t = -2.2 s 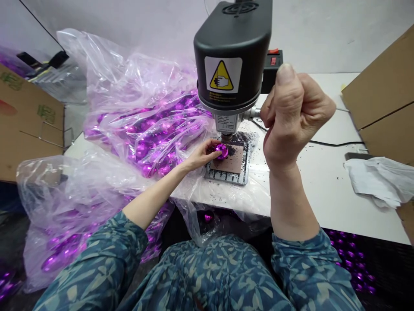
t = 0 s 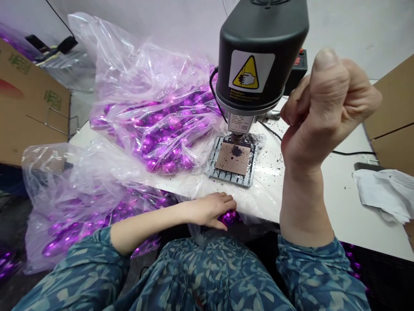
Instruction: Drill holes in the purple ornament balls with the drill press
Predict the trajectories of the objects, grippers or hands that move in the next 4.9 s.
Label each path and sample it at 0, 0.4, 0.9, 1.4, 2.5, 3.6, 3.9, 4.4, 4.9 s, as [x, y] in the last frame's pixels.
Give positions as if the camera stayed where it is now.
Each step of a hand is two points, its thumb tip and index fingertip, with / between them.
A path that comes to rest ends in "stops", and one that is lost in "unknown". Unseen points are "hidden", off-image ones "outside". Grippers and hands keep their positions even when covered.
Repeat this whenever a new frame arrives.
drill press feed lever: [278, 116] [277, 115] [278, 115] [278, 116] [278, 117] [276, 123] [274, 125] [276, 117] [274, 115]
purple ornament ball: hidden hidden [198, 128] [219, 144] [234, 155] [234, 155] [235, 155] [231, 214] hidden
left hand: [228, 236]/[230, 219] [206, 140]/[211, 136] [202, 140]/[207, 133] [217, 134]/[221, 133] [238, 164]/[234, 148] [239, 162]/[233, 148] [239, 163]/[233, 149] [235, 224]/[235, 209] [210, 148]/[218, 148]
right hand: [315, 57]/[298, 118] [325, 54]/[302, 118] [318, 53]/[299, 125] [318, 63]/[298, 127] [335, 64]/[299, 129] [278, 140]/[279, 163] [266, 151]/[273, 170] [312, 67]/[297, 125] [311, 69]/[294, 130]

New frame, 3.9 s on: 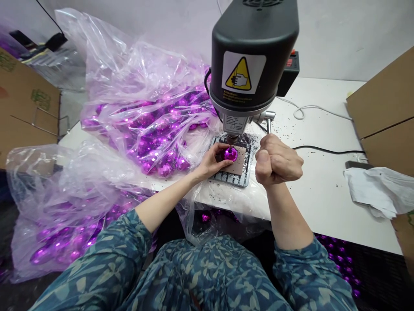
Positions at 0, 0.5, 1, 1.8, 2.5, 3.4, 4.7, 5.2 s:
drill press feed lever: [268, 124] [269, 116] [268, 114] [271, 114] [273, 116] [272, 118] [271, 116] [270, 114]
purple ornament ball: [231, 155] [228, 213] hidden hidden hidden hidden hidden hidden
purple ornament ball: hidden hidden hidden [206, 133] [228, 151] [231, 155] [221, 228] hidden
left hand: [235, 162]/[229, 148] [232, 224]/[232, 208] [206, 147]/[215, 148] [209, 132]/[206, 127] [230, 158]/[228, 143] [233, 163]/[229, 147] [220, 237]/[225, 225] [199, 141]/[208, 136]
right hand: [261, 151]/[268, 169] [304, 66]/[291, 124] [303, 68]/[288, 129] [308, 79]/[290, 133] [313, 86]/[290, 134] [286, 120]/[280, 156] [312, 48]/[292, 119] [311, 59]/[289, 124]

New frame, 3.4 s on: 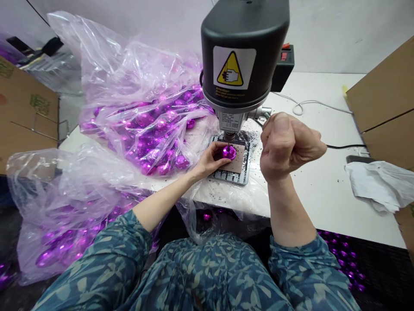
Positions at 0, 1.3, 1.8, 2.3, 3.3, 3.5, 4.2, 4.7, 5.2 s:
purple ornament ball: [229, 153] [221, 227] hidden hidden hidden hidden hidden hidden hidden
purple ornament ball: [190, 124] [190, 124] [190, 124] [199, 126] [227, 151] [226, 150] [228, 155] stops
left hand: [231, 161]/[227, 146] [220, 235]/[226, 223] [197, 140]/[206, 135] [201, 133]/[204, 120] [227, 155]/[222, 143] [226, 153]/[222, 140] [231, 160]/[227, 145] stops
right hand: [279, 115]/[276, 152] [299, 39]/[285, 114] [298, 50]/[283, 119] [303, 54]/[283, 122] [307, 66]/[284, 128] [304, 65]/[286, 127] [301, 68]/[279, 127] [287, 97]/[278, 144] [266, 133]/[271, 159]

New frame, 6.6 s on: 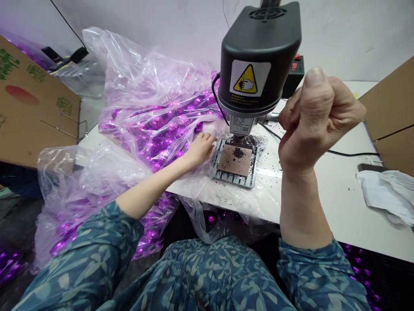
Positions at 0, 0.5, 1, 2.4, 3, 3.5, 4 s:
purple ornament ball: [198, 127] [198, 126] [218, 139] [235, 152] [237, 155] stops
left hand: [211, 148]/[217, 146] [212, 135]/[211, 131] [219, 144]/[218, 135] [233, 158]/[233, 144] [236, 162]/[235, 146] [237, 166]/[236, 149] [238, 167]/[236, 149]
right hand: [320, 60]/[296, 126] [316, 65]/[297, 128] [322, 75]/[294, 129] [314, 87]/[294, 134] [313, 86]/[293, 136] [295, 110]/[287, 149] [279, 138]/[280, 163]

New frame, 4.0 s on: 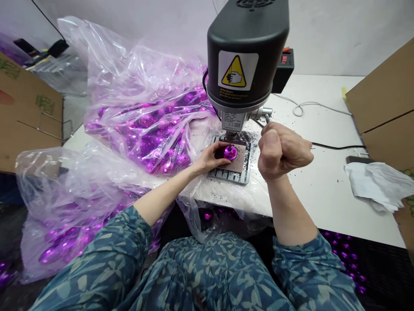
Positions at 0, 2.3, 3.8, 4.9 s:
right hand: [269, 132]/[272, 158] [302, 64]/[281, 125] [309, 70]/[282, 129] [266, 135]/[267, 159]

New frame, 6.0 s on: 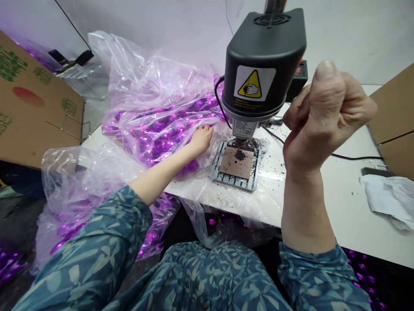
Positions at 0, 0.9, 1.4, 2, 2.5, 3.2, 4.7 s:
drill press feed lever: [278, 121] [284, 124] [286, 125] [283, 123] [281, 124] [279, 128] [279, 121]
purple ornament ball: [205, 129] [229, 152] [238, 154] [243, 161] [242, 160] [241, 160] hidden
left hand: [207, 139]/[215, 134] [226, 150]/[224, 142] [235, 158]/[231, 145] [240, 167]/[237, 152] [241, 169]/[236, 152] [241, 169]/[236, 152] [215, 130]/[216, 122]
right hand: [324, 60]/[299, 123] [332, 72]/[301, 127] [324, 80]/[299, 133] [332, 68]/[303, 118] [306, 110]/[289, 151] [277, 149]/[281, 169] [323, 56]/[303, 121]

